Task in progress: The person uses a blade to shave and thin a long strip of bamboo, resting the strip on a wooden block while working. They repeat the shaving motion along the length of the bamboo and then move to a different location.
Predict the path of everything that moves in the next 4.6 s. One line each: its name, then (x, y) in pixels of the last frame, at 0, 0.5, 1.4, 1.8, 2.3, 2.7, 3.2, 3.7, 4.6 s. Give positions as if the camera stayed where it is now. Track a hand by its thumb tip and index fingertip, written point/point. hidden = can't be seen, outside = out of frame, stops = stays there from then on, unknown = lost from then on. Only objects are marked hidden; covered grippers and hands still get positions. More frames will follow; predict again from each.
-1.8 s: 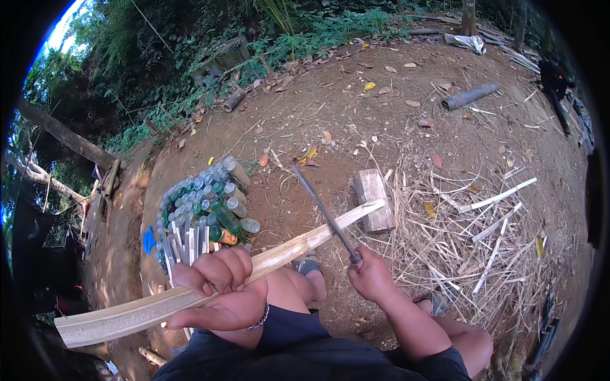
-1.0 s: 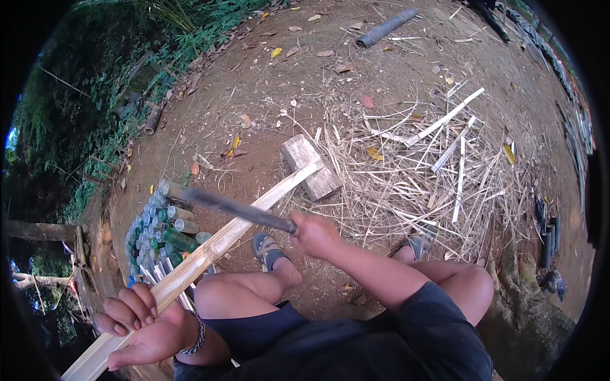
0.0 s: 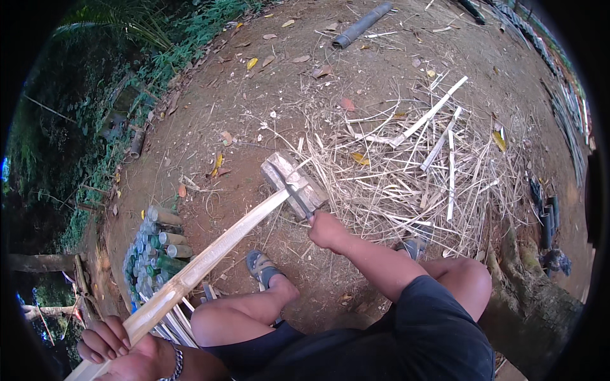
machete with red wooden handle: (297, 198) (221, 248) (302, 203) (309, 203) (287, 210) (266, 220) (305, 202) (334, 197) (230, 248)
long bamboo strip with dark outer skin: (195, 271) (187, 272) (182, 280) (182, 282) (194, 287) (195, 288) (200, 288) (161, 331) (190, 302)
right hand: (312, 223)/(316, 221) (265, 268)/(266, 261) (314, 232)/(318, 229) (319, 233)/(322, 229) (305, 240)/(308, 234) (295, 243)/(297, 235) (316, 228)/(320, 224) (335, 228)/(337, 232) (273, 284)/(275, 272)

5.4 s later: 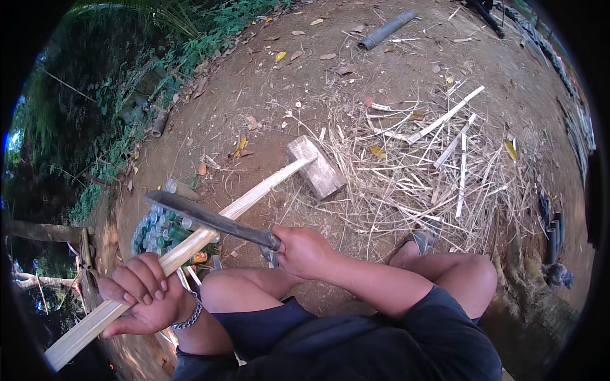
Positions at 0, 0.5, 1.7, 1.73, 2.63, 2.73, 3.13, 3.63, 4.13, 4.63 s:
machete with red wooden handle: (231, 227) (298, 190) (299, 176) (333, 174) (324, 177) (333, 174) (265, 185) (246, 192) (316, 168) (330, 167)
long bamboo strip with dark outer skin: (212, 231) (216, 224) (220, 176) (223, 171) (206, 192) (207, 193) (197, 209) (197, 214) (194, 190) (184, 192)
left hand: (104, 335)/(124, 298) (92, 336)/(113, 299) (59, 252)/(84, 231) (57, 244)/(83, 227) (65, 276)/(91, 253) (69, 272)/(95, 252) (81, 285)/(100, 256) (84, 289)/(106, 263) (66, 245)/(88, 227) (65, 237)/(84, 221)
right hand: (287, 243)/(287, 234) (308, 223)/(310, 219) (318, 202)/(319, 199) (331, 200)/(332, 197) (336, 200)/(338, 200) (339, 198)/(343, 200) (293, 220)/(295, 213) (292, 216)/(292, 210) (319, 192)/(320, 191) (338, 189)/(343, 190)

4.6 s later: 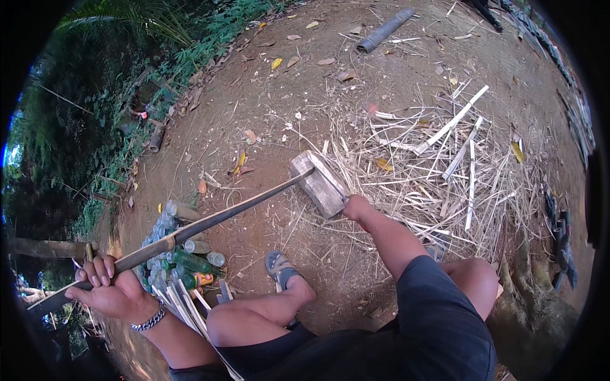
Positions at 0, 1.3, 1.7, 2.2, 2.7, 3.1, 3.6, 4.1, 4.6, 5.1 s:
machete with red wooden handle: (333, 184) (274, 200) (295, 197) (336, 188) (313, 200) (272, 216) (320, 199) (332, 187) (319, 200) (286, 216)
long bamboo strip with dark outer skin: (179, 236) (189, 240) (194, 233) (183, 234) (185, 264) (187, 268) (189, 266) (182, 263) (188, 267) (202, 283)
left hand: (66, 295)/(82, 279) (69, 320)/(88, 306) (66, 313)/(87, 300) (70, 309)/(84, 281) (83, 343)/(101, 314) (88, 349)/(110, 324) (88, 348)/(110, 324) (84, 339)/(103, 315) (95, 348)/(111, 323) (116, 368)/(135, 343)
right hand: (342, 207)/(347, 207) (311, 223)/(312, 217) (326, 216)/(328, 212) (337, 214)/(341, 214) (326, 234)/(329, 229) (300, 246)/(302, 241) (332, 226)/(336, 221) (347, 213)/(352, 213) (322, 236)/(325, 230) (305, 247)/(306, 240)

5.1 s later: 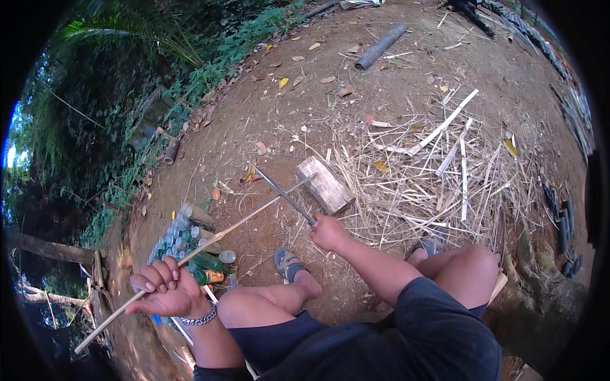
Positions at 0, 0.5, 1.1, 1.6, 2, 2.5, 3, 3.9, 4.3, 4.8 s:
machete with red wooden handle: (292, 202) (269, 205) (255, 224) (323, 187) (328, 185) (296, 192) (305, 188) (297, 190) (318, 185) (317, 184)
long bamboo strip with dark outer skin: (219, 235) (214, 234) (220, 228) (217, 221) (210, 226) (208, 236) (209, 233) (214, 236) (213, 235) (209, 238)
left hand: (123, 311)/(149, 287) (123, 312)/(148, 287) (120, 310)/(146, 286) (113, 296)/(139, 279) (111, 292)/(134, 275) (120, 308)/(142, 288) (118, 300)/(137, 279) (127, 311)/(145, 288) (123, 306)/(142, 286) (119, 303)/(138, 282)
right hand: (308, 229)/(309, 223) (299, 233)/(300, 228) (305, 230)/(303, 224) (334, 211)/(337, 209) (337, 211)/(340, 211) (319, 214)/(322, 211) (319, 213)/(323, 211) (317, 211)/(318, 209) (322, 208)/(324, 205) (329, 205)/(331, 203)

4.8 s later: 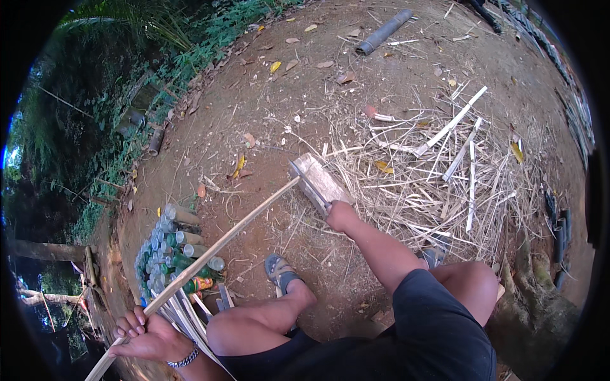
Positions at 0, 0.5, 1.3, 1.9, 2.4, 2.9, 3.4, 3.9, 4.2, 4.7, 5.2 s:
machete with red wooden handle: (315, 190) (317, 192) (252, 224) (304, 189) (312, 191) (316, 189) (317, 187) (322, 187) (352, 194) (388, 212) (390, 226)
long bamboo strip with dark outer skin: (193, 271) (184, 274) (199, 271) (201, 268) (201, 265) (201, 265) (200, 266) (199, 269) (183, 262) (171, 269) (177, 289)
left hand: (109, 351)/(122, 329) (106, 348)/(115, 325) (112, 357)/(135, 344) (112, 360)/(135, 347) (112, 360)/(134, 346) (114, 364)/(136, 348) (116, 361)/(136, 347) (113, 353)/(134, 340) (110, 329)/(114, 301) (119, 303)/(123, 277) (135, 320)/(139, 294)
right hand: (327, 214)/(330, 211) (324, 224)/(327, 223) (296, 236)/(297, 231) (317, 218)/(318, 215) (325, 214)/(327, 212) (327, 213)/(330, 211) (327, 214)/(331, 210) (328, 218)/(333, 218) (348, 226)/(352, 227) (382, 243)/(384, 242) (390, 251)/(389, 258)

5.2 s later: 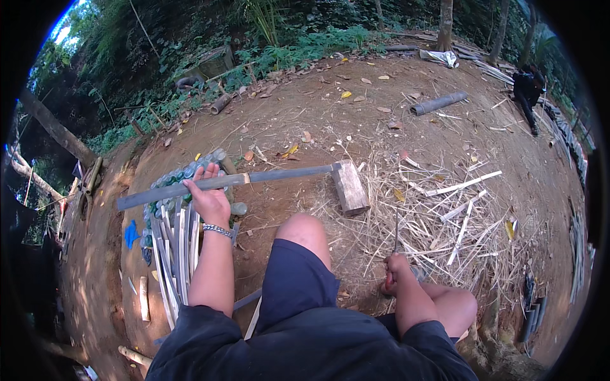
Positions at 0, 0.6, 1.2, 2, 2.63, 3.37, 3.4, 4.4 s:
machete with red wooden handle: (396, 236) (382, 237) (376, 238) (370, 238) (451, 204) (511, 228) (510, 229) (494, 197)
long bamboo strip with dark outer skin: (243, 178) (246, 184) (235, 189) hidden hidden hidden hidden hidden
long pale bamboo strip: (465, 184) (465, 184) (465, 184) (465, 184) (465, 184) (465, 184) (465, 184) (451, 159)
left hand: (187, 181)/(205, 167) (187, 188)/(208, 173) (173, 196)/(193, 182) (154, 290)/(163, 289) (191, 233)/(194, 239) (433, 192)/(430, 191) (434, 190)/(431, 189) (411, 141)/(409, 144)
right hand: (389, 257)/(386, 263) (378, 260)/(382, 263) (376, 263)/(380, 264) (371, 264)/(373, 265) (440, 223)/(441, 229) (504, 237)/(503, 237) (503, 237)/(502, 238) (481, 210)/(481, 207)

